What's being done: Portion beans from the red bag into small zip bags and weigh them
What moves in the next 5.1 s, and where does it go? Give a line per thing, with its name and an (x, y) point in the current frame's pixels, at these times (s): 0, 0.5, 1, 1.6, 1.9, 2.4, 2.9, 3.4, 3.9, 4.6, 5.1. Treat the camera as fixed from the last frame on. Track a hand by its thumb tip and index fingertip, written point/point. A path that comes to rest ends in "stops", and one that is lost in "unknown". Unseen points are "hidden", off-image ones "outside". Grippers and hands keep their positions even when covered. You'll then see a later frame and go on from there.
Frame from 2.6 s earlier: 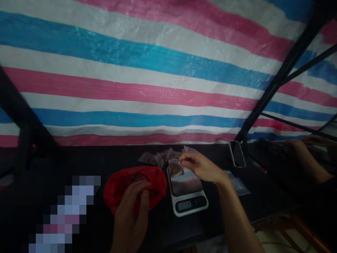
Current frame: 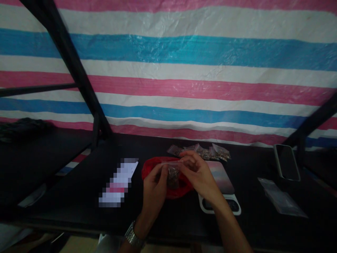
small zip bag filled with beans: (173, 175) (171, 174) (202, 164) (206, 167) (207, 169) (209, 172) (209, 174) (213, 174) (201, 174) (198, 171) (194, 170)
left hand: (169, 164)/(172, 169) (166, 162)/(168, 166) (163, 167)/(167, 166) (155, 173)/(154, 159) (150, 171)/(156, 165) (161, 183)/(167, 180) (166, 184)/(174, 184) (193, 190)/(201, 183) (194, 169)/(192, 170) (190, 163)/(187, 163) (188, 164)/(188, 164)
right hand: (177, 164)/(180, 156) (178, 162)/(180, 155) (207, 154)/(209, 148) (191, 169)/(186, 163) (194, 162)/(192, 161) (226, 154)/(222, 157) (214, 160)/(211, 161) (213, 160)/(212, 163) (200, 169)/(198, 160) (198, 163)/(196, 152) (191, 162)/(191, 155)

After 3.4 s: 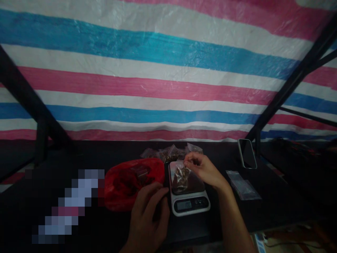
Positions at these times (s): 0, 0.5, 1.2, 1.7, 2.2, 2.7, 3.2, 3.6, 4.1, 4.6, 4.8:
small zip bag filled with beans: (182, 176) (166, 180) (164, 177) (160, 176) (182, 149) hidden hidden hidden hidden hidden hidden
small clear zip bag: hidden hidden hidden hidden hidden hidden (235, 182) (234, 185) (180, 182) (134, 218) (127, 219)
left hand: (160, 197)/(167, 189) (159, 175)/(160, 175) (156, 169)/(156, 168) (155, 170)/(157, 169) (120, 169)/(128, 166) (114, 170)/(120, 169) (112, 176)/(118, 173) (141, 198)/(149, 196) (169, 219)/(156, 188) (142, 211)/(141, 200) (141, 213)/(135, 199)
right hand: (183, 162)/(183, 165) (166, 174)/(164, 164) (164, 168)/(162, 156) (157, 168)/(157, 159) (180, 139)/(182, 140) (220, 146)/(217, 147) (236, 175)/(233, 171) (224, 176)/(223, 172) (178, 184)/(172, 177) (143, 207)/(132, 202) (135, 210)/(126, 205)

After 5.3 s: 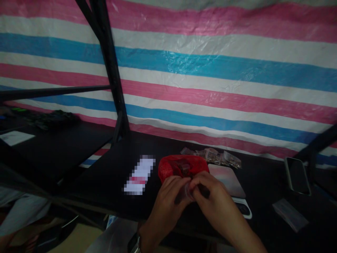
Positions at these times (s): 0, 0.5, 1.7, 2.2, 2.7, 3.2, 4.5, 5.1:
red plastic bag: (182, 169) (182, 169) (194, 176) (193, 175) (193, 172) (191, 169) (197, 175) (195, 177)
small clear zip bag: (187, 192) (169, 178) (183, 196) (183, 197) (179, 184) (170, 178) (170, 177) (164, 173)
left hand: (190, 194)/(192, 181) (172, 174)/(172, 173) (178, 182)/(185, 183) (182, 184)/(186, 186) (175, 175)/(180, 174) (170, 173)/(171, 176) (178, 180)/(176, 173) (177, 172)/(171, 167)
right hand: (195, 189)/(188, 193) (185, 166)/(183, 166) (204, 183)/(202, 179) (202, 175)/(196, 170) (203, 168)/(200, 161) (204, 166)/(198, 159) (202, 180)/(198, 174) (200, 184)/(196, 177)

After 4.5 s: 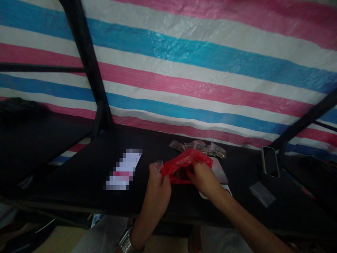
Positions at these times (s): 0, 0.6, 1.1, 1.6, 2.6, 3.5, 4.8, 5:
red plastic bag: (184, 166) (183, 168) (185, 170) (187, 169) (179, 172) (188, 170) (187, 176) (187, 176)
small clear zip bag: (157, 169) (150, 166) (156, 167) (158, 167) (159, 173) (161, 165) (156, 163) (158, 165)
left hand: (166, 172)/(164, 165) (163, 164)/(158, 159) (170, 167)/(166, 161) (169, 169)/(160, 161) (170, 177)/(164, 164) (173, 169)/(170, 162) (169, 168)/(164, 161) (169, 167)/(163, 159)
right hand: (189, 171)/(185, 165) (187, 174)/(184, 168) (187, 173)/(184, 167) (183, 195)/(178, 195) (181, 167)/(173, 164) (189, 173)/(187, 171) (186, 170)/(186, 171) (187, 166)/(189, 168)

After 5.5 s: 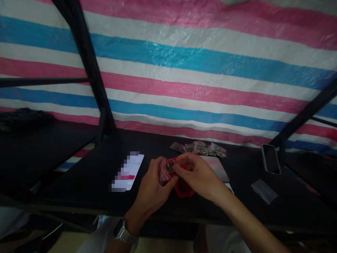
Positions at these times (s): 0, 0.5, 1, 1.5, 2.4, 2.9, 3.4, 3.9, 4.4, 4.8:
red plastic bag: (183, 179) (183, 179) (183, 179) (183, 179) (180, 171) (182, 171) (182, 171) (179, 170) (180, 172) (179, 173)
small clear zip bag: (164, 171) (165, 175) (164, 173) (159, 166) (170, 182) (164, 182) (159, 178) (158, 174) (154, 174) (155, 177)
small clear scoop cup: (171, 167) (169, 167) (171, 166) (178, 153) (188, 171) (188, 173) (187, 173) (181, 174) (182, 172) (184, 171)
left hand: (174, 174)/(165, 159) (169, 175)/(170, 161) (169, 174)/(170, 161) (160, 165)/(161, 157) (182, 185)/(176, 176) (177, 183)/(171, 179) (170, 179)/(165, 177) (170, 180)/(166, 174) (168, 178)/(162, 174) (166, 182)/(161, 177)
right hand: (173, 165)/(173, 163) (170, 168)/(169, 164) (171, 170)/(168, 165) (179, 158)/(178, 152) (188, 174)/(185, 171) (188, 177)/(185, 173) (183, 176)/(182, 176) (182, 178)/(179, 173) (178, 176)/(176, 176) (180, 176)/(178, 174)

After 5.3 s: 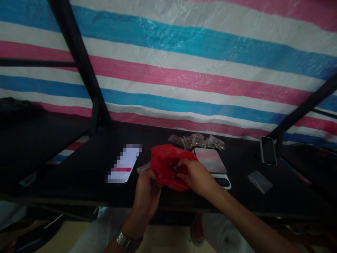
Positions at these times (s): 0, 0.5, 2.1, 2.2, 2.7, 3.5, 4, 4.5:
red plastic bag: (172, 167) (176, 171) (181, 165) (181, 163) (181, 161) (181, 161) (181, 161) (172, 158)
small clear zip bag: (144, 169) (145, 166) (154, 165) (152, 163) (159, 169) (161, 171) (151, 175) (153, 173)
small clear scoop cup: (177, 169) (181, 164) (181, 163) (181, 161) (178, 158) (163, 164) (183, 158) (179, 160)
left hand: (160, 177)/(156, 172) (158, 174)/(150, 168) (167, 169)/(160, 159) (167, 165)/(157, 159) (167, 166)/(165, 164) (168, 170)/(163, 161) (162, 165)/(153, 168) (161, 171)/(153, 165)
right hand: (179, 176)/(176, 169) (177, 169)/(175, 167) (180, 163)/(178, 163) (181, 160)/(180, 162) (181, 157)/(179, 157) (168, 170)/(159, 158) (185, 161)/(181, 159) (180, 162)/(179, 158)

